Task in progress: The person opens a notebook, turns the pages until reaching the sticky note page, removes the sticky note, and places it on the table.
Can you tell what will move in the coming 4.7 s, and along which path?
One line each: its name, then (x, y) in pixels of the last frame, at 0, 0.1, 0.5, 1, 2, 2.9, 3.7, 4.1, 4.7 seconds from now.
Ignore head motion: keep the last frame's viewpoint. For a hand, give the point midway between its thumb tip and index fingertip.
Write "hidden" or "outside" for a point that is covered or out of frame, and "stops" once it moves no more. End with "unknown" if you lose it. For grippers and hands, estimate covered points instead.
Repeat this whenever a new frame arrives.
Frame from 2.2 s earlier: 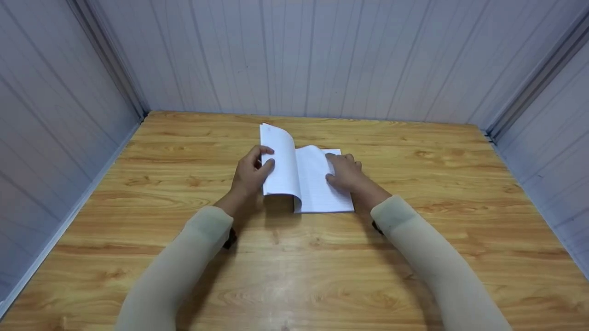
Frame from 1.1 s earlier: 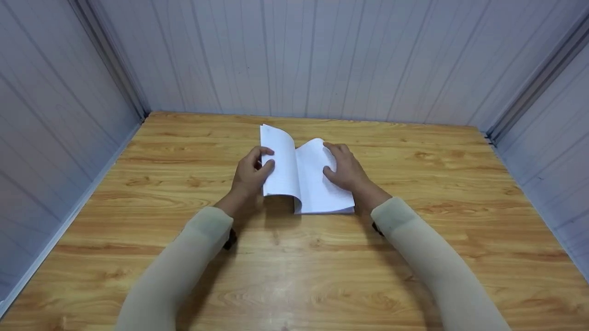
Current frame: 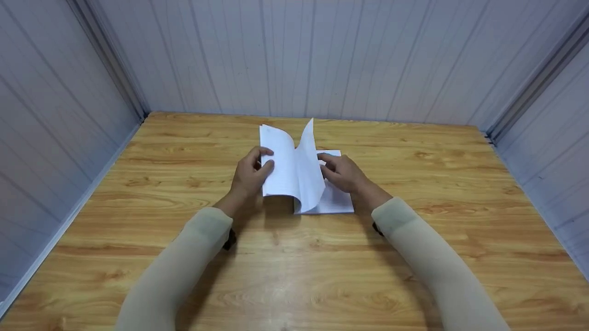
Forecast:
right hand: (312, 161) (308, 165) (299, 172) (299, 173) (320, 161) (329, 166) (328, 167) (326, 167) (327, 160)

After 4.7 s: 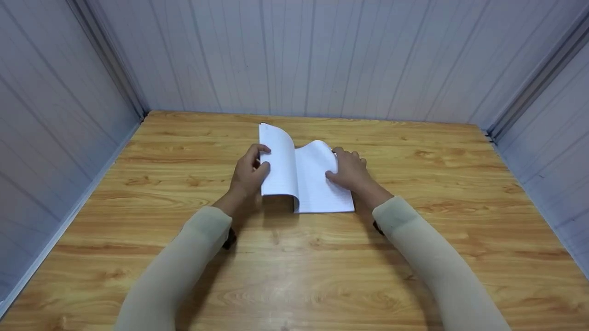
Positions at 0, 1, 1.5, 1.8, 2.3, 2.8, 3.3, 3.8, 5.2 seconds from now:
right hand: (327, 159) (322, 151) (305, 166) (304, 168) (302, 169) (305, 166) (325, 162) stops

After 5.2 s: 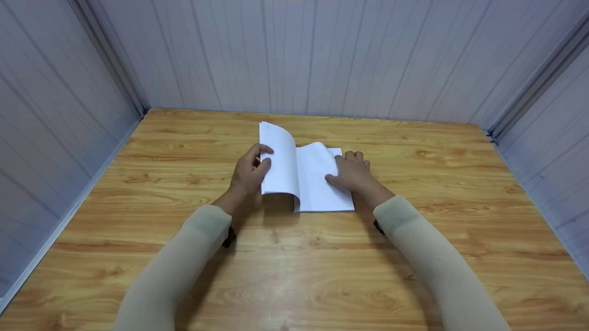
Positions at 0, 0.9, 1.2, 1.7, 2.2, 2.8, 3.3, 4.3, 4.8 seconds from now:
right hand: (327, 164) (336, 149) (326, 148) (308, 160) (304, 167) (301, 168) (326, 145) (329, 165) (328, 162)

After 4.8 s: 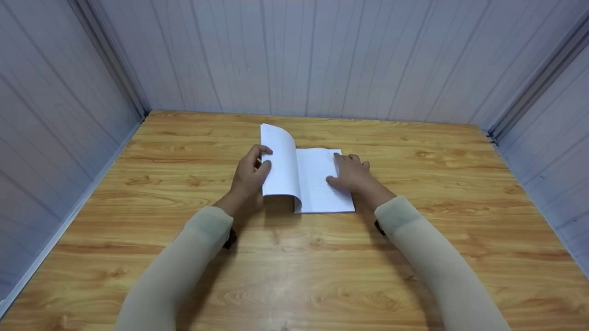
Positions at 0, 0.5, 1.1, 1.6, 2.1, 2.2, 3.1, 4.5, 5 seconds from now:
left hand: (267, 157) (266, 157) (267, 157) (266, 157) (267, 157) (267, 157) (268, 154) (251, 170) (285, 179)
right hand: (328, 163) (325, 164) (324, 162) (336, 151) (322, 153) (318, 155) (291, 172) (305, 182) (305, 182)

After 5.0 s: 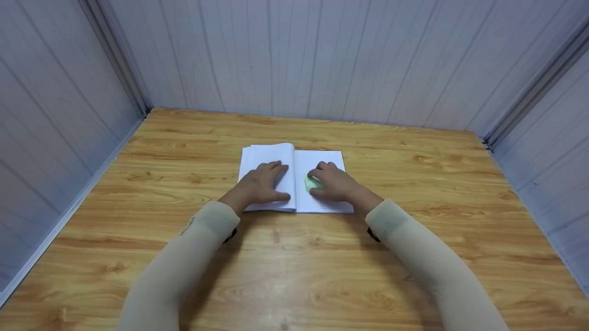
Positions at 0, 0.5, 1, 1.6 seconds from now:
light green sticky note: (314, 183) (311, 179) (313, 172) (325, 161)
right hand: (305, 182) (307, 178) (312, 168) (324, 157)

